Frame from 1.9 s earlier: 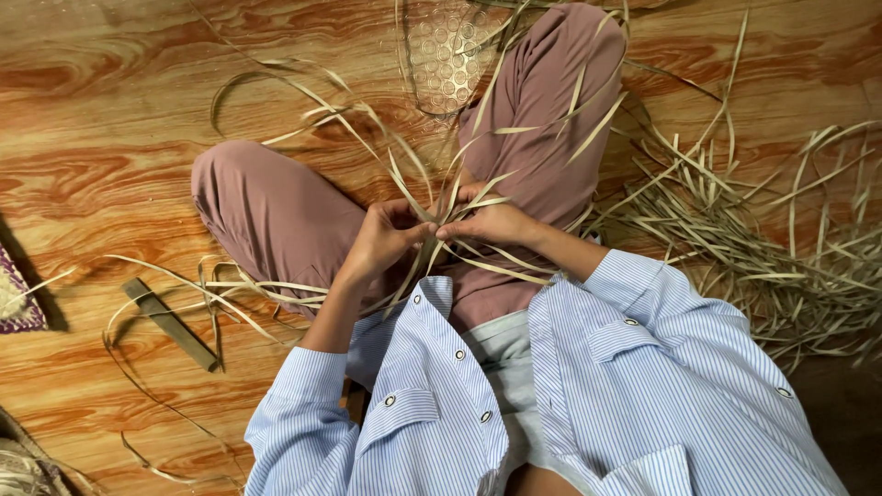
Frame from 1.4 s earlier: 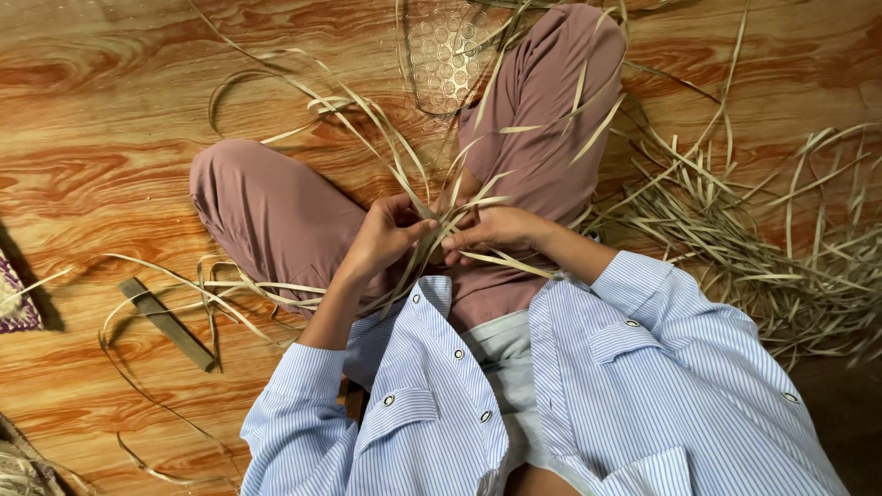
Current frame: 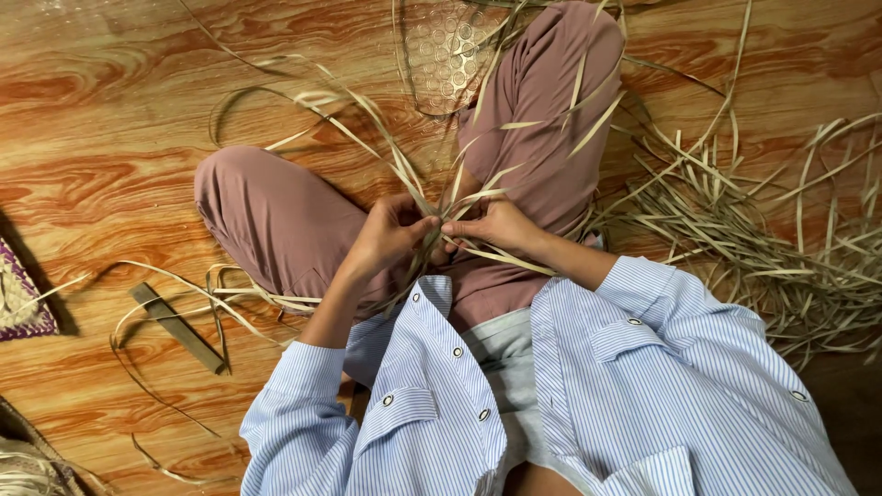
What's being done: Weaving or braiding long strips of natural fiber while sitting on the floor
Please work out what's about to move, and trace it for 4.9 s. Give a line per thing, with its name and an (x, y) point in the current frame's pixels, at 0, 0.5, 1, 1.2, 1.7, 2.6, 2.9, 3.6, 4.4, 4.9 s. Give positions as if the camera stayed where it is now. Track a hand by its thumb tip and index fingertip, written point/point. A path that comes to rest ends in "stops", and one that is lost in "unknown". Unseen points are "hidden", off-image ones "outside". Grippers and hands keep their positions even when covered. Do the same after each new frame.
left hand: (442, 224)/(437, 220) (446, 245)/(449, 208) (447, 241)/(447, 206) (446, 233)/(442, 196) (454, 239)/(448, 219) (452, 227)/(450, 223) stops
right hand: (442, 231)/(447, 223) (443, 232)/(451, 223) (447, 215)/(455, 218) (445, 220)/(451, 218) (445, 225)/(449, 223) (448, 227)/(451, 223) (445, 225)/(448, 222) (442, 210)/(449, 208) stops

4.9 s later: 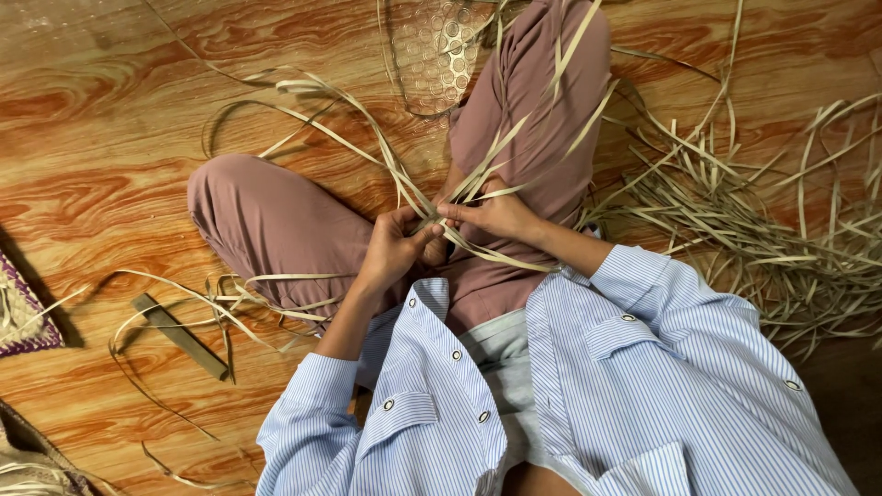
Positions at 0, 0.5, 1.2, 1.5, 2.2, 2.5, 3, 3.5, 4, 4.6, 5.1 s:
woven bunch of pale fiber strips: (436, 219) (432, 219) (435, 218) (438, 221) (431, 214) (430, 213) (428, 216) (425, 219) (427, 216) (433, 205) (412, 195)
left hand: (446, 228)/(441, 216) (447, 219)/(442, 220) (439, 219)/(436, 221) (438, 220)/(432, 229) (440, 212)/(435, 218) (437, 212)/(434, 215) (436, 216)/(431, 229) (434, 215)/(422, 233) (426, 214)/(424, 225) (426, 202)/(423, 217) (410, 189)/(411, 201)
right hand: (439, 212)/(440, 209) (434, 214)/(439, 212) (475, 249)/(483, 240) (472, 259)/(453, 241) (420, 191)/(419, 178) (424, 193)/(425, 182) (421, 207)/(413, 198) (438, 222)/(429, 218) (437, 220)/(438, 216) (467, 227)/(441, 221) (612, 276)/(611, 271)

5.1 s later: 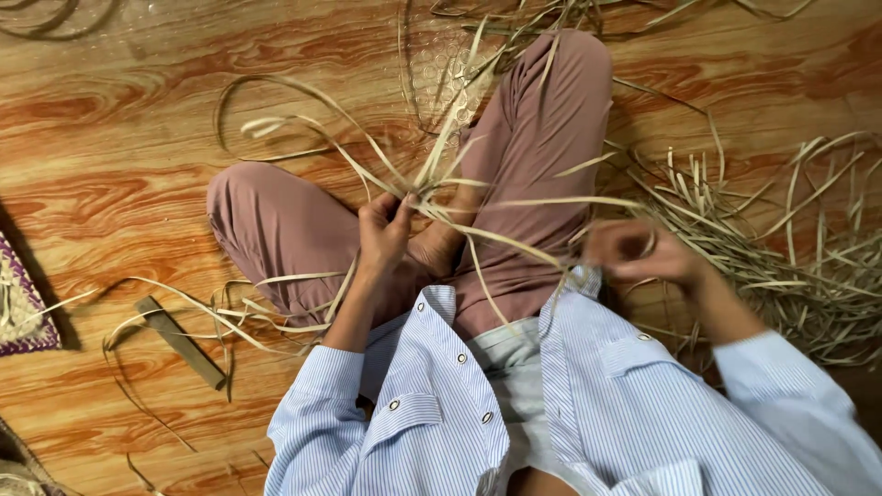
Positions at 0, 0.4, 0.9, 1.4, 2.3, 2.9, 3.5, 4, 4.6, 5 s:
woven bunch of pale fiber strips: (419, 200) (434, 195) (438, 193) (432, 191) (428, 192) (431, 195) (426, 202) (429, 203) (430, 205) (427, 197)
left hand: (417, 194)/(417, 205) (432, 198)/(434, 202) (436, 194)/(438, 205) (430, 190)/(437, 203) (429, 193)/(430, 200) (439, 198)/(442, 213) (437, 203)/(436, 218) (433, 212)/(436, 218) (439, 210)/(438, 226) (428, 205)/(431, 214)
right hand: (608, 281)/(607, 277) (792, 265)/(803, 265) (461, 193)/(462, 179) (441, 210)/(442, 205) (456, 194)/(461, 182) (431, 195)/(441, 187) (432, 201)/(438, 203) (438, 216)/(438, 203) (435, 204)/(435, 197) (438, 222)/(440, 181)

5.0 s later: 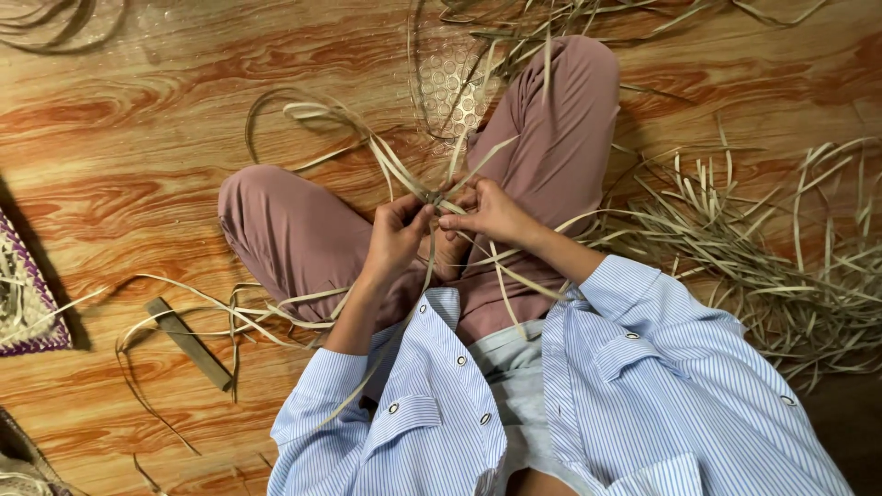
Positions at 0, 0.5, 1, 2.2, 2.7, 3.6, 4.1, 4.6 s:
left hand: (435, 207)/(438, 216) (433, 209)/(433, 219) (436, 203)/(423, 199) (440, 208)/(430, 200) (427, 202)/(419, 193) (433, 205)/(424, 197) (441, 213)/(439, 205) (435, 214)/(430, 206)
right hand: (445, 224)/(447, 184) (443, 219)/(449, 186) (440, 210)/(446, 188) (442, 192)/(444, 186) (448, 219)/(446, 221) (434, 215)/(440, 211) (432, 203)/(441, 200) (438, 221)/(446, 190)

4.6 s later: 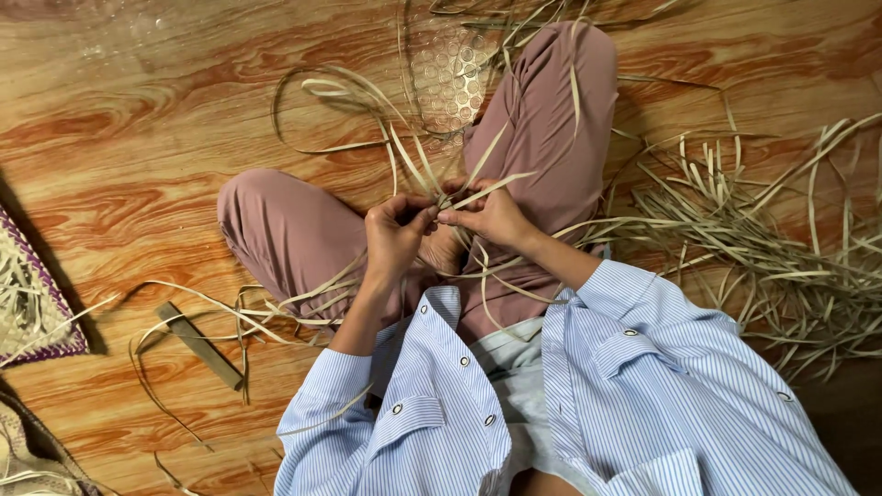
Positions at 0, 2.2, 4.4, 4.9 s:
woven bunch of pale fiber strips: (444, 204) (460, 204) (470, 214) (471, 210)
single long fiber strip: hidden hidden (677, 0) (569, 94)
left hand: (436, 211)/(431, 203) (449, 208)/(450, 202) (461, 216)/(458, 209) (465, 215)/(460, 206)
right hand: (439, 218)/(447, 186) (598, 52)/(588, 13) (585, 174)/(596, 164) unknown

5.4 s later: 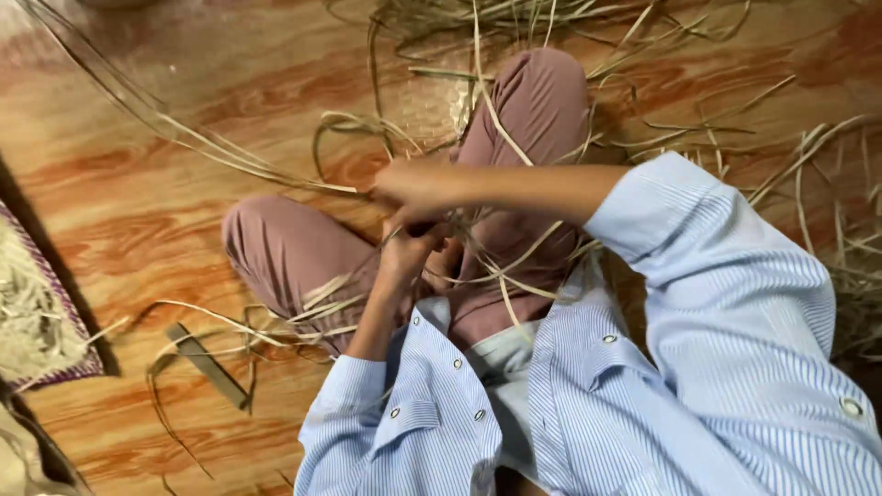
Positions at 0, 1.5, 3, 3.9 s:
single long fiber strip: (510, 142) (493, 219) stops
right hand: (400, 241)/(400, 215) (458, 221)/(444, 192) (459, 227)/(447, 186) (462, 238)/(463, 227)

